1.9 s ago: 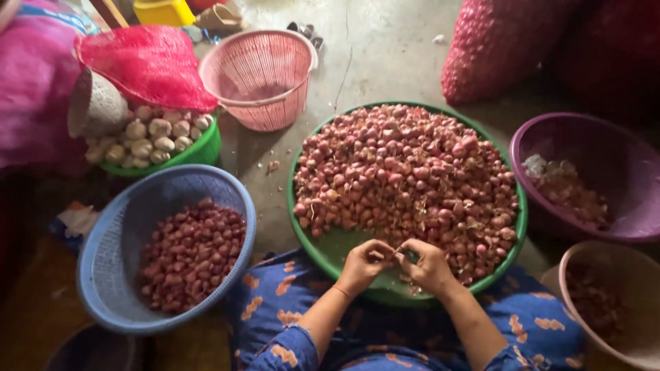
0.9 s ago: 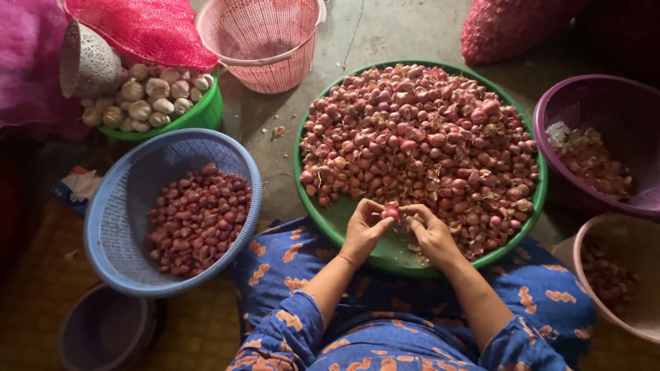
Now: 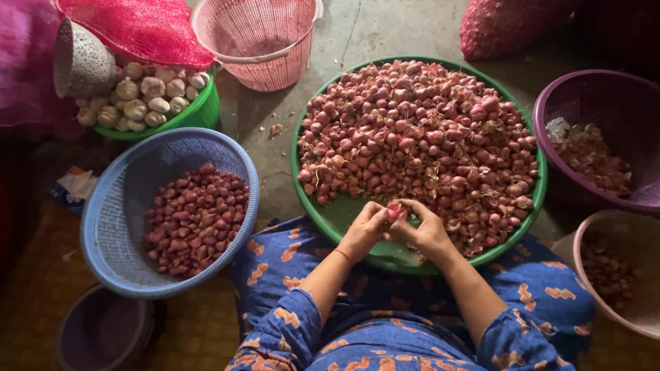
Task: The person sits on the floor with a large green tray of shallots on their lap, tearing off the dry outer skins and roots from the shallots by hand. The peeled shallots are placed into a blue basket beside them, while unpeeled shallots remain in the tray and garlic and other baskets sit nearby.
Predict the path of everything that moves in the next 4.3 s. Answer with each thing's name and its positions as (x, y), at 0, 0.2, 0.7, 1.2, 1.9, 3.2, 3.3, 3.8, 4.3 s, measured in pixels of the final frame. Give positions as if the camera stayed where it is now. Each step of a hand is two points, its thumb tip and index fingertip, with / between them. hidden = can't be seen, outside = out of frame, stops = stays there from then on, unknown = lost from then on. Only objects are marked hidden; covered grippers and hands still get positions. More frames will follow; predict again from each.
small knife with teal handle: (411, 216) (411, 214) (410, 208) (410, 214) hidden (419, 214) (418, 218) (421, 213) (440, 203)
left hand: (384, 209)/(388, 213) (387, 211)/(391, 216) (397, 224)/(396, 217) (391, 220)/(393, 208) (393, 223)/(393, 217) (399, 222)/(396, 214) (402, 228)/(399, 218) (397, 222)/(400, 212) (384, 200)/(382, 202)
right hand: (395, 224)/(397, 206) (396, 224)/(396, 218) (409, 211)/(400, 207) (420, 209)/(408, 201) (404, 222)/(401, 219) (409, 219)/(409, 206) (404, 218)/(405, 215) (410, 216)/(411, 204) (431, 211)/(432, 189)

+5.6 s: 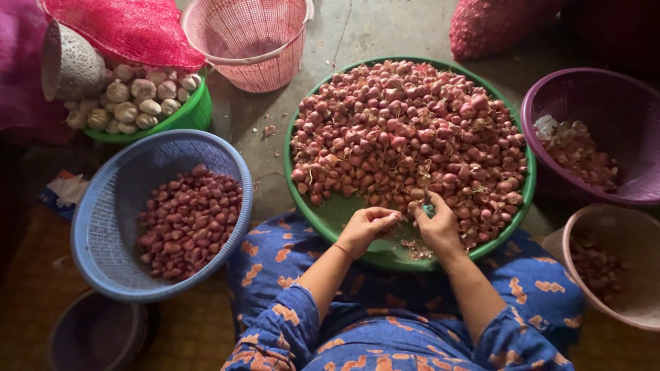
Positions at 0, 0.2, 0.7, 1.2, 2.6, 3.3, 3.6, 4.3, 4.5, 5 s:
small knife with teal handle: (427, 203) (401, 219) (399, 219) hidden (394, 222) (403, 241) (396, 236) hidden hidden hidden
round pink shallot: hidden hidden hidden hidden (377, 216) (394, 232) (385, 233) (379, 191) (385, 192) (387, 200)
left hand: (393, 217)/(398, 216) (389, 212)/(392, 212) (390, 216)/(391, 215) (274, 191)/(262, 180) (377, 224)/(373, 208) (395, 236)/(389, 232) (383, 241)/(380, 240) (377, 196)/(371, 184) (385, 200)/(382, 187) (385, 208)/(384, 194)
right hand: (413, 207)/(413, 196) (407, 222)/(403, 207) (400, 218)/(397, 214) (395, 213)/(392, 202) (397, 217)/(389, 202) (406, 246)/(403, 234) (395, 238)/(392, 231) (402, 201)/(394, 186) (400, 202)/(392, 192) (402, 201)/(394, 191)

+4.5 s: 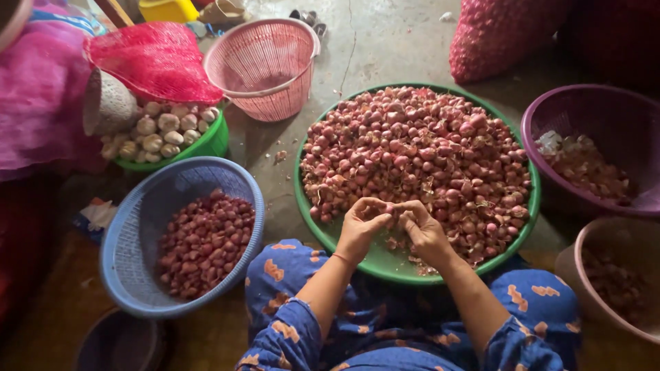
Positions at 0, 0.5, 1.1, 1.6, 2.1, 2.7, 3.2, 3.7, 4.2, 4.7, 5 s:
small knife with teal handle: hidden hidden hidden hidden hidden (412, 224) (419, 220) (422, 220) (424, 219) hidden hidden
round pink shallot: (389, 208) (391, 216) (390, 216) (389, 219) (388, 222) (392, 220) (392, 223) (396, 226) (396, 229) (389, 221) (389, 221)
left hand: (389, 215)/(385, 204) (390, 223)/(388, 210) (384, 217)/(387, 209) (388, 225)/(386, 215) (389, 226)/(390, 217) (388, 226)/(389, 214) (390, 229)/(387, 216) (391, 229)/(392, 219) (392, 230)/(394, 221) (387, 227)/(387, 217) (389, 229)/(388, 217)
right hand: (404, 217)/(396, 208) (405, 217)/(397, 207) (411, 223)/(401, 211) (411, 227)/(401, 210) (403, 230)/(395, 220) (408, 222)/(403, 211) (404, 226)/(411, 201) (406, 224)/(414, 207) (411, 218)/(415, 206) (407, 230)/(396, 223) (411, 228)/(399, 220)

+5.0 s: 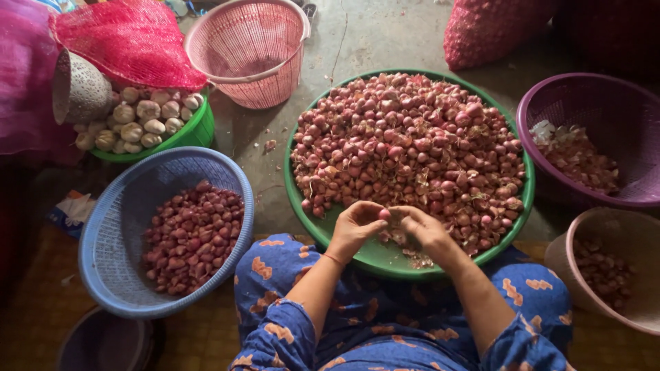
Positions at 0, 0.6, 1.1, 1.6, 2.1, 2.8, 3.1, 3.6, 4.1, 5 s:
round pink shallot: (384, 214) (380, 213) (383, 217) (386, 212) (381, 214) (385, 223) (365, 223) hidden hidden hidden
left hand: (384, 223)/(383, 210) (381, 220)/(378, 210) (384, 224)/(379, 208) (383, 220)/(384, 209) (373, 210)/(379, 205) (382, 218)/(386, 216) (369, 208)/(370, 210) (377, 206)/(374, 209) (389, 211)/(390, 212) (382, 214)/(377, 207)
right hand: (405, 222)/(394, 213) (397, 225)/(387, 215) (397, 226)/(389, 215) (405, 218)/(394, 207) (398, 226)/(390, 210) (397, 224)/(389, 216) (434, 202)/(435, 189) (398, 208)/(397, 206) (388, 223)/(388, 204) (393, 221)/(389, 203)

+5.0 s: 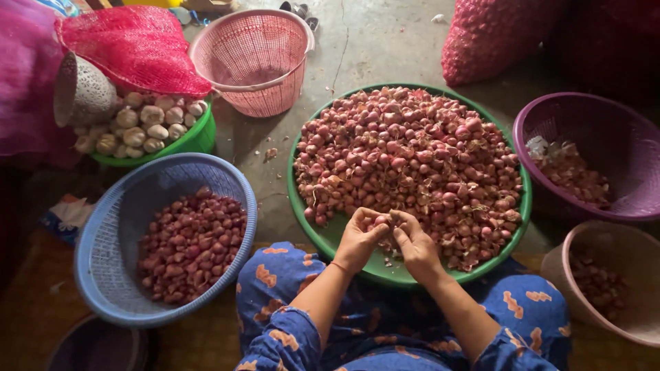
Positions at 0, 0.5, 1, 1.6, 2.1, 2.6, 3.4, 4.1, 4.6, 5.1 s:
small knife with teal handle: hidden hidden hidden (415, 228) (414, 222) (422, 217) (405, 226) (411, 224) (411, 222) (390, 229)
small reddish shallot: (383, 220) (383, 223) (391, 228) (395, 230) (389, 227) (383, 222) hidden hidden hidden hidden
left hand: (385, 224)/(380, 217) (387, 228)/(383, 220) (392, 231)/(386, 228) (397, 238)/(394, 228) (389, 230)/(390, 217) (380, 223)/(386, 215) (323, 205)/(325, 207) (388, 225)/(383, 221) (389, 233)/(388, 224) (381, 226)/(382, 221)
right hand: (397, 231)/(393, 213) (396, 230)/(389, 223) (395, 230)/(394, 231) (411, 217)/(407, 224) (402, 226)/(399, 223) (404, 225)/(403, 217) (392, 232)/(388, 225) (394, 228)/(391, 222) (391, 228)/(390, 226) (390, 235)/(385, 220)

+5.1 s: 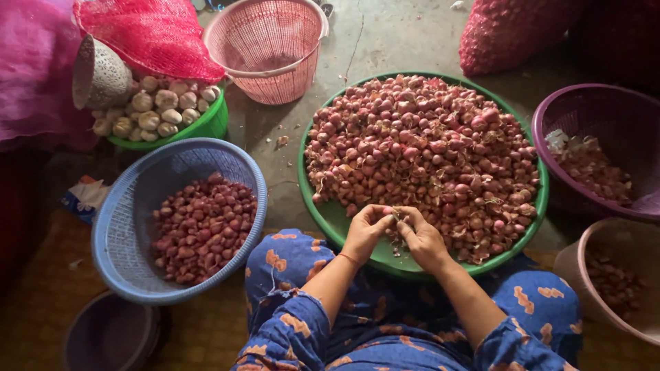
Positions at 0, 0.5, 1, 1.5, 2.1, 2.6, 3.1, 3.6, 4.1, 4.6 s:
small knife with teal handle: (400, 220) (401, 222) (408, 223) (415, 224) (413, 220) (414, 219) (415, 218) (414, 218) (412, 217) (399, 223)
small pink shallot: (389, 211) (390, 216) (394, 213) (399, 220) (395, 213) (390, 218) hidden hidden hidden hidden
brown-skinned shallot: hidden hidden hidden hidden hidden hidden hidden (381, 216) (395, 219) (391, 219)
left hand: (391, 215)/(392, 211) (393, 220)/(387, 215) (396, 222)/(392, 214) (394, 217)/(391, 215) (390, 216)/(394, 213) (393, 221)/(391, 216) (335, 194)/(330, 183) (378, 210)/(377, 212) (394, 224)/(393, 218) (390, 219)/(392, 219)
right hand: (400, 225)/(395, 210) (399, 225)/(393, 215) (408, 221)/(399, 213) (402, 225)/(400, 223) (410, 220)/(406, 207) (405, 225)/(398, 218) (408, 221)/(405, 211) (388, 232)/(391, 211) (405, 216)/(400, 207) (398, 226)/(394, 213)

